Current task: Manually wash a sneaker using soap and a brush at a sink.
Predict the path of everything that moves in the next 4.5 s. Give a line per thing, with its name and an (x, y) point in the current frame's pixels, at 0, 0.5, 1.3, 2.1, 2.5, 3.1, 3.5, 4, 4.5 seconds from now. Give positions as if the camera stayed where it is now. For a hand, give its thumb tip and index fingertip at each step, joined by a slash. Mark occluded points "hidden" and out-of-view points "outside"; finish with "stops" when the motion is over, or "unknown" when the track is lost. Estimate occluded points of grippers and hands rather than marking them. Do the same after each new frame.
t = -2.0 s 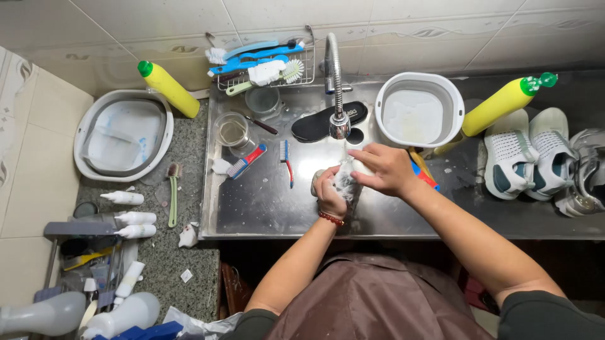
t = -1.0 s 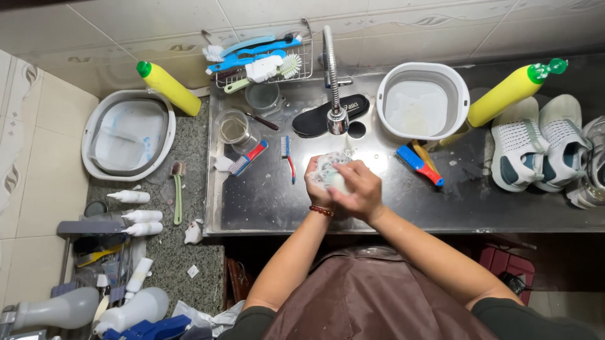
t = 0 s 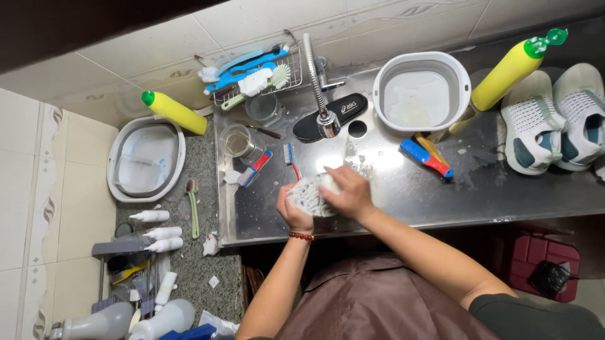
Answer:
soapy white and grey sneaker: (311, 196) (313, 191) (323, 186) (324, 178) (331, 169) (333, 168) (327, 167) (322, 184) (338, 192)
white oval scrub brush: (330, 185) (347, 184) (348, 177) (336, 185) (353, 185) (347, 174) (350, 175) (334, 178) (356, 165)
left hand: (290, 193)/(301, 185) (281, 189)/(291, 183) (299, 181)/(311, 174) (310, 170)/(327, 160) (313, 161)/(324, 151) (319, 156)/(332, 152) (307, 158)/(320, 152) (313, 173)/(326, 170) (322, 183)/(329, 182)
right hand: (327, 180)/(334, 161) (338, 190)/(341, 172) (343, 182)/(348, 163) (328, 197)/(329, 168) (341, 188)/(350, 166) (340, 179)/(349, 157) (345, 181)/(350, 158) (326, 186)/(338, 163) (348, 169)/(350, 153)

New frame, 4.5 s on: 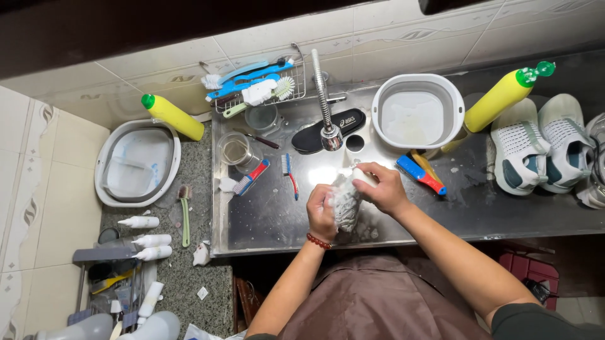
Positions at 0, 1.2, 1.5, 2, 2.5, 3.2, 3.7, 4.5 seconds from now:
soapy white and grey sneaker: (345, 204) (328, 189) (325, 185) (331, 191) (321, 191) (302, 191) (311, 195) (320, 203)
white oval scrub brush: (363, 178) (344, 198) (336, 195) (360, 189) (351, 186) (319, 197) (340, 199) (344, 180)
left hand: (330, 194)/(336, 194) (316, 178)/(325, 176) (320, 180)/(325, 175) (306, 179)/(317, 173) (294, 184)/(300, 179) (284, 189)/(290, 183) (280, 189)/(288, 182) (296, 193)/(304, 189)
right hand: (355, 181)/(358, 167) (338, 204)/(349, 190) (333, 206)/(343, 190) (350, 191)/(357, 181) (347, 185)/(356, 180) (317, 203)/(325, 186) (329, 208)/(334, 192) (337, 179)/(345, 170)

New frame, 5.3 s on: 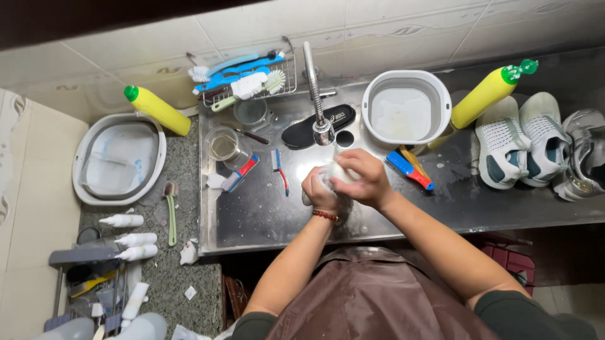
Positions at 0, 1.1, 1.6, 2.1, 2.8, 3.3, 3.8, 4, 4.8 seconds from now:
soapy white and grey sneaker: (327, 181) (331, 185) (324, 193) (313, 195) (325, 197) (319, 203) (305, 201) (325, 199) (348, 185)
white oval scrub brush: (341, 173) (354, 183) (346, 186) (327, 184) (345, 185) (340, 192) (340, 197) (349, 192) (368, 179)
left hand: (317, 172)/(330, 174) (306, 180)/(315, 172) (300, 191)/(310, 179) (302, 192)/(314, 182) (305, 193)/(310, 182) (321, 209)/(313, 191) (300, 213)/(308, 207) (322, 193)/(330, 186) (328, 177)/(337, 171)
right hand: (332, 183)/(338, 165) (347, 186)/(353, 174) (338, 195)/(344, 170) (322, 191)/(328, 165) (340, 189)/(346, 171) (337, 197)/(344, 177) (334, 207)/(343, 183) (342, 201)/(352, 178) (366, 185)/(368, 166)

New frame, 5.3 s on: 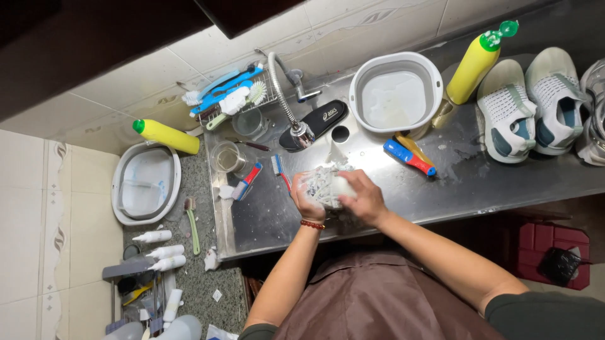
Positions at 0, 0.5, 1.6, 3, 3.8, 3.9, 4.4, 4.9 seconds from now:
soapy white and grey sneaker: (322, 188) (313, 186) (312, 195) (312, 202) (295, 194) (297, 191) (327, 190) (337, 193)
white oval scrub brush: (344, 187) (331, 190) (327, 195) (354, 189) (318, 199) (334, 189) (370, 172) (361, 151)
left hand: (302, 182)/(313, 174) (296, 182)/(309, 173) (298, 190)/(308, 183) (281, 204)/(284, 197) (272, 200)/(275, 189) (267, 199)/(270, 190) (291, 210)/(285, 192) (330, 201)/(310, 170)
right hand: (337, 194)/(337, 168) (328, 205)/(330, 178) (323, 204)/(323, 178) (340, 197)/(341, 175) (317, 213)/(312, 188) (332, 204)/(330, 181) (378, 156)/(370, 155) (378, 132)/(357, 129)

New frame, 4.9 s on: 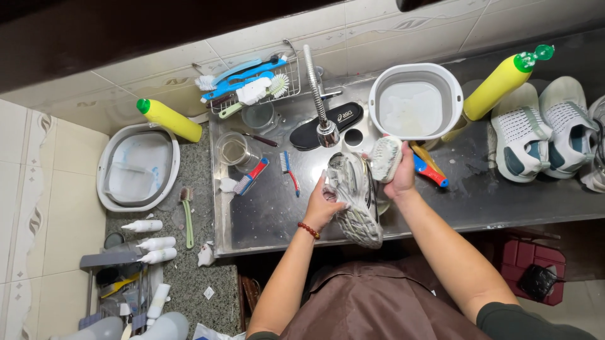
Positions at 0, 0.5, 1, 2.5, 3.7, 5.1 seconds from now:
soapy white and grey sneaker: (354, 198) (356, 195) (330, 208) (325, 219) (343, 214) (331, 201)
white oval scrub brush: (385, 159) (365, 157) (343, 203) (334, 202) (371, 196) (351, 189)
left hand: (346, 206)/(326, 173) (354, 213)/(349, 184) (341, 220)/(334, 191) (337, 226)/(321, 202) (336, 236)/(336, 214) (339, 214)/(325, 184)
right hand: (405, 142)/(382, 136) (384, 135)/(357, 130) (338, 213)/(342, 186) (333, 214)/(331, 188) (365, 207)/(365, 183) (341, 204)/(341, 181)

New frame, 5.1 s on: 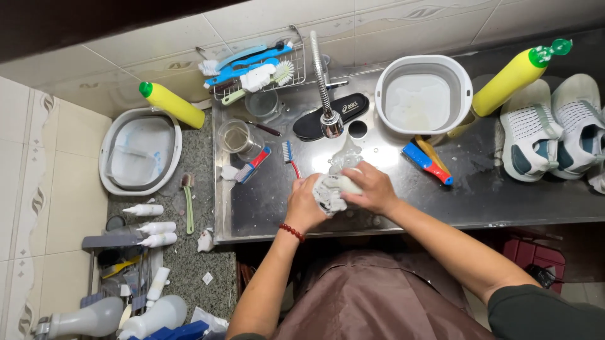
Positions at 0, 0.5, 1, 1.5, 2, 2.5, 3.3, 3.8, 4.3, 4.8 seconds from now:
soapy white and grey sneaker: (329, 194) (329, 195) (327, 196) (331, 186) (343, 176) (337, 174) (324, 183) (330, 187) (335, 186) (327, 192)
white oval scrub brush: (350, 182) (352, 191) (341, 191) (355, 191) (368, 181) (352, 174) (343, 174) (371, 178) (386, 174) (370, 167)
left hand: (337, 207)/(324, 176) (336, 207)/(325, 179) (337, 210)/(326, 180) (339, 204)/(329, 177) (351, 194)/(335, 165) (351, 193)/(329, 163) (331, 201)/(316, 176) (323, 200)/(311, 178) (317, 201)/(303, 176) (312, 204)/(301, 184)
right hand: (339, 197)/(340, 173) (347, 202)/(347, 178) (337, 204)/(339, 179) (348, 204)/(350, 178) (359, 191)/(366, 165) (343, 190)/(353, 161) (340, 190)/(340, 163) (365, 184)/(364, 163) (376, 179)/(375, 161) (369, 174)/(369, 159)

